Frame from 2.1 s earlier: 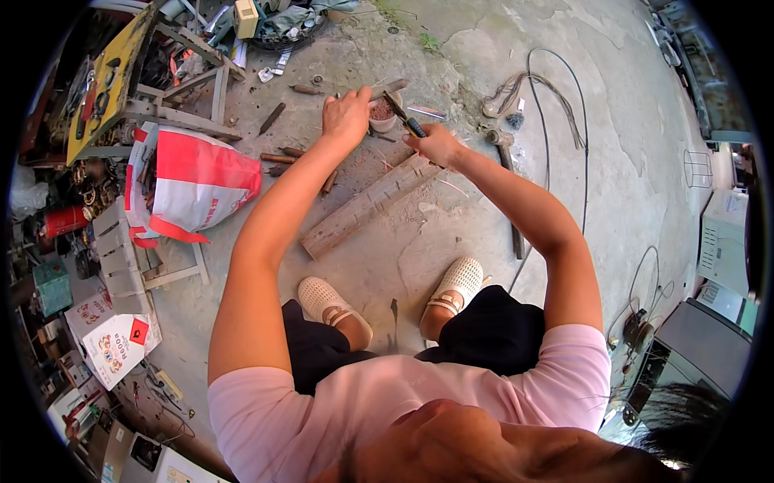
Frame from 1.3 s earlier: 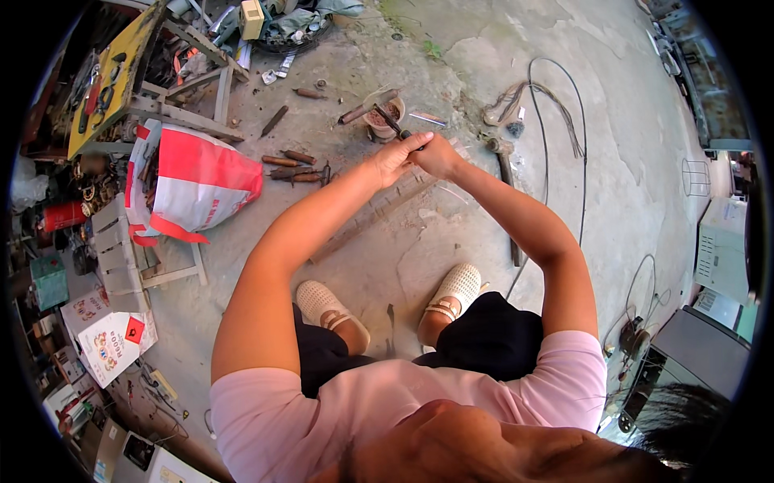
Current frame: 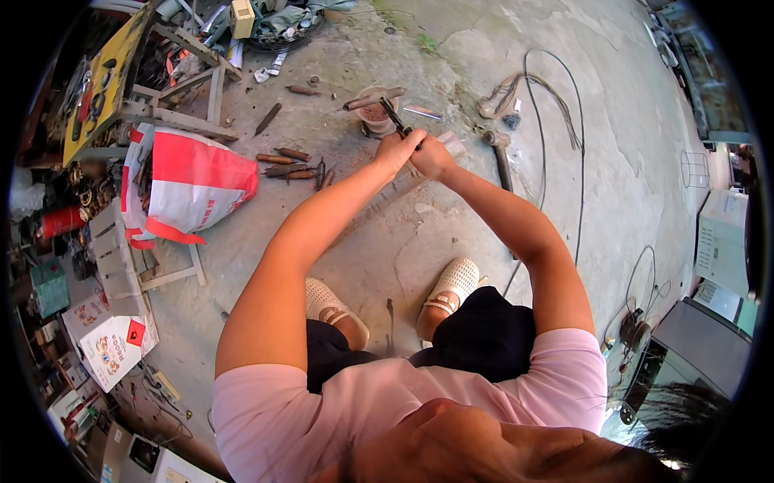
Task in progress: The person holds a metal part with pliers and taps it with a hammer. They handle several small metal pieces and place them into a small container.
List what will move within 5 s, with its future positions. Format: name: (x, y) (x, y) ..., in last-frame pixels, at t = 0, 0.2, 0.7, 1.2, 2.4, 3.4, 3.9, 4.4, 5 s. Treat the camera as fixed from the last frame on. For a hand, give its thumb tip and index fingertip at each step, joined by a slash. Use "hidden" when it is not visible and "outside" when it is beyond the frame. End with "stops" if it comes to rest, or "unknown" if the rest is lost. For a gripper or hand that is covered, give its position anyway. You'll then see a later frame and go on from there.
yellow and black pliers: (400, 124) (399, 124) (399, 123) (409, 118) (416, 115) (412, 211) stops
left hand: (422, 132)/(419, 145) (419, 130)/(415, 144) (423, 128)/(417, 146) (366, 93)/(358, 88) (378, 105)/(363, 110) (356, 107)/(346, 103) (361, 107)/(352, 98) (363, 102)/(354, 105) (360, 102)/(351, 99)
right hand: (405, 148)/(410, 146) (402, 147)/(410, 144) (408, 144)/(414, 142) (403, 130)/(415, 134) (421, 128)/(432, 119) (418, 219)/(415, 183) (377, 97)/(389, 93) (377, 96)/(394, 91) (384, 92)/(396, 88)

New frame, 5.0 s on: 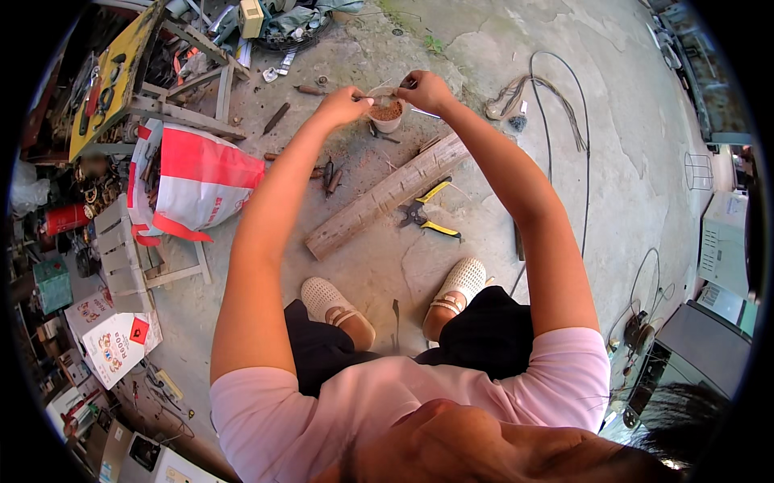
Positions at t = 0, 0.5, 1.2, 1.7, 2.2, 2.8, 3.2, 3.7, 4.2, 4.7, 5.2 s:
yellow and black pliers: (423, 214) (423, 214) (423, 214) (423, 214) (423, 214) (423, 214) (423, 214) (423, 214) (433, 215) (446, 180) (444, 183)
copper filter tube: (380, 94) (378, 93) (381, 89) (380, 92) (380, 88) (223, 113) hidden hidden hidden hidden hidden
copper filter tube with thin tip: hidden hidden hidden hidden hidden (290, 169) (290, 169) (290, 169) (290, 169) (300, 169) (298, 150)
left hand: (371, 102)/(361, 99) (366, 97)/(357, 98) (382, 94)/(366, 88) (367, 108)/(365, 93) (378, 94)/(362, 78) (236, 113)/(224, 110) (174, 135)/(160, 130) (293, 164)/(294, 160) (292, 172)/(298, 159) (293, 180)/(293, 169) (294, 166)/(291, 158)
right hand: (394, 93)/(406, 88) (399, 92)/(402, 88) (394, 98)/(398, 94) (391, 98)/(396, 93) (392, 95)/(395, 91) (421, 125)/(421, 109) (440, 186)/(447, 167) (447, 237)/(441, 204) (463, 235)/(459, 225) (457, 193)/(472, 193) (448, 206)/(452, 176)

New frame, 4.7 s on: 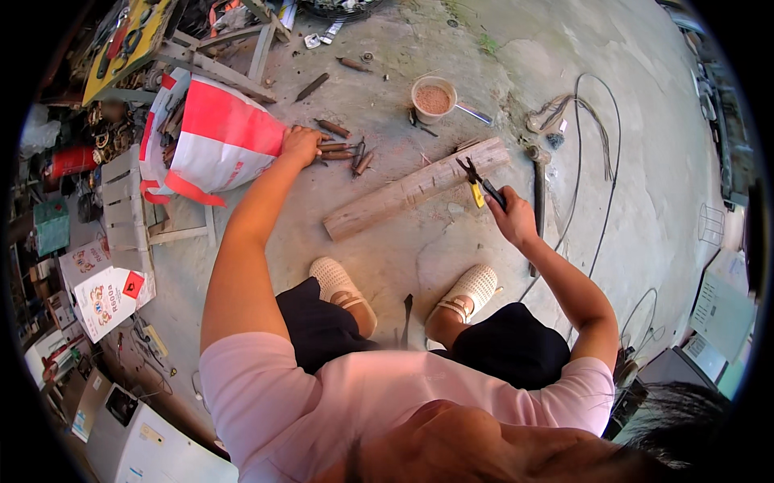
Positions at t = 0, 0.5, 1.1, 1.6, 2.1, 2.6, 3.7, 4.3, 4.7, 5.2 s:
yellow and black pliers: (480, 185) (474, 186) (462, 159) (446, 153) (446, 155) (441, 160) (454, 132) (451, 125) (443, 135) (449, 133)
copper filter tube with thin tip: (334, 146) (337, 126) (416, 107) (434, 115) (436, 117) (436, 124) (444, 85) (464, 86) (462, 89) (475, 89)
left hand: (318, 153)/(320, 142) (323, 139)/(320, 130) (399, 121)/(400, 125) (415, 127)/(414, 121) (416, 127)/(417, 119) (415, 131)/(417, 125) (465, 210)/(461, 173) (467, 191)/(455, 168) (463, 197)/(449, 172) (438, 140)/(398, 125)
right hand: (487, 199)/(501, 202) (473, 209)/(482, 179) (456, 184)/(456, 172) (447, 188)/(443, 155) (446, 190)/(441, 154) (442, 188)/(441, 176) (437, 153)/(441, 149) (439, 138)/(445, 148) (431, 156)/(432, 152) (442, 150)/(442, 148)

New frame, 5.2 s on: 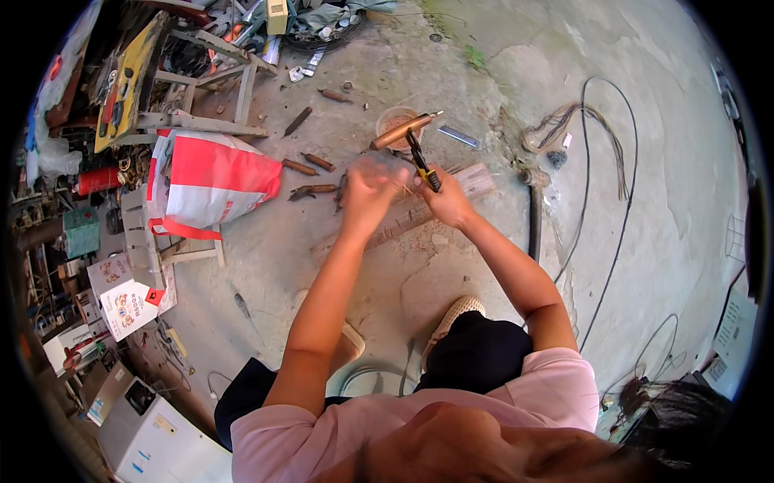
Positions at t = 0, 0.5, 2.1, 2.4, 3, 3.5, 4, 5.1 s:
yellow and black pliers: (422, 164) (439, 149) (433, 138) (429, 142) (428, 142) (437, 137) (439, 144) (439, 129)
copper filter tube with thin tip: (403, 130) (408, 121) (397, 110) (397, 113) (399, 112) (403, 106) (407, 113) (397, 115)
left hand: (403, 176)/(369, 159) (400, 144)/(389, 143) (390, 123)/(379, 129) stops
right hand: (416, 182)/(419, 179) (448, 164)/(449, 151) (438, 163)/(448, 161) (432, 165)/(445, 166) (429, 161)/(444, 167) (440, 153)/(447, 150) (439, 161)/(455, 158) (433, 146)/(445, 153)

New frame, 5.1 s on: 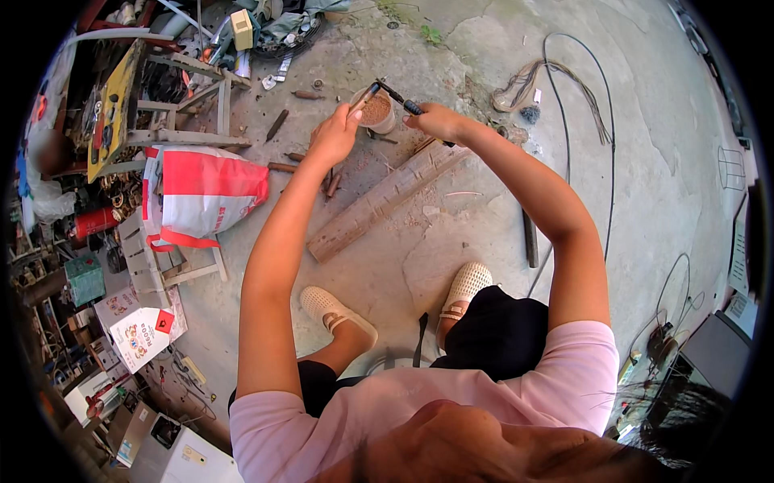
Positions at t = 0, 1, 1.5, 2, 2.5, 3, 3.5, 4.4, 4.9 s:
yellow and black pliers: (406, 104) (400, 93) (394, 98) (395, 98) (405, 102) (407, 102) (418, 126) (423, 168) (417, 177)
copper filter tube with thin tip: (364, 99) (365, 96) (362, 114) (353, 107) (356, 102) (363, 97) (216, 118) hidden hidden
copper filter tube: (283, 167) (283, 167) (283, 167) (283, 167) (283, 167) (283, 167) (283, 167) (295, 169) (300, 147)
left hand: (358, 112)/(350, 113) (359, 107)/(358, 122) (354, 111)/(342, 111) (352, 108)/(341, 104) (356, 107)/(345, 101) (361, 102)/(353, 100) (213, 123)/(210, 126) (287, 168)/(288, 161) (305, 155)/(303, 152)
right hand: (403, 120)/(417, 126) (418, 106)/(422, 91) (423, 100)/(420, 89) (418, 107)/(418, 86) (402, 119)/(414, 112) (400, 121)/(411, 120) (414, 144)/(422, 141) (425, 189)/(432, 181) (417, 195)/(417, 189)

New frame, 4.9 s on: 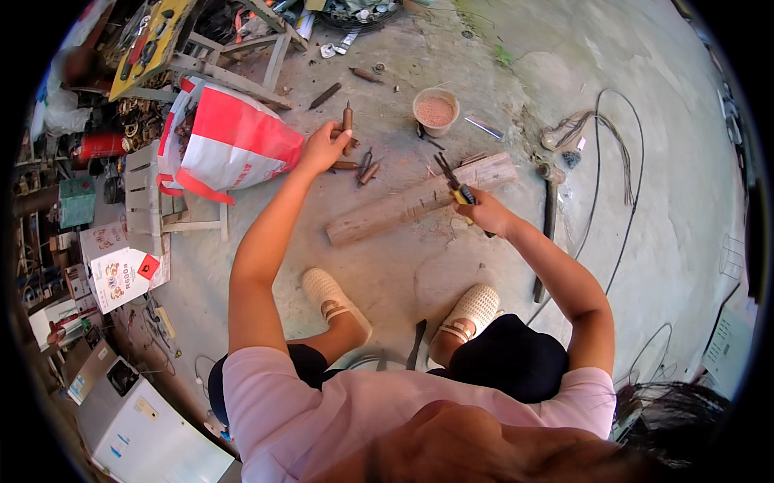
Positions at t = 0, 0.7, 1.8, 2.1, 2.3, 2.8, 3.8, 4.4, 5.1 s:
yellow and black pliers: (457, 188) (440, 186) (459, 164) stops
copper filter tube: (347, 126) (413, 153) (454, 118) (450, 128) (450, 126) (445, 127) (447, 133) (450, 133) (442, 130)
left hand: (350, 135)/(347, 131) (412, 154)/(412, 157) (464, 234)/(454, 188) (484, 235)/(462, 182) (483, 231)/(461, 184) (477, 235)/(454, 184) (476, 228)/(453, 182) (477, 234)/(455, 204) (476, 227)/(458, 208)
right hand: (454, 207)/(453, 200) (443, 211)/(438, 191) (452, 167)/(447, 175) (451, 174)/(448, 181) (449, 173)/(447, 176) (444, 181)/(443, 176) (442, 179)/(439, 173) (447, 176)/(446, 178) (444, 174)/(448, 185)

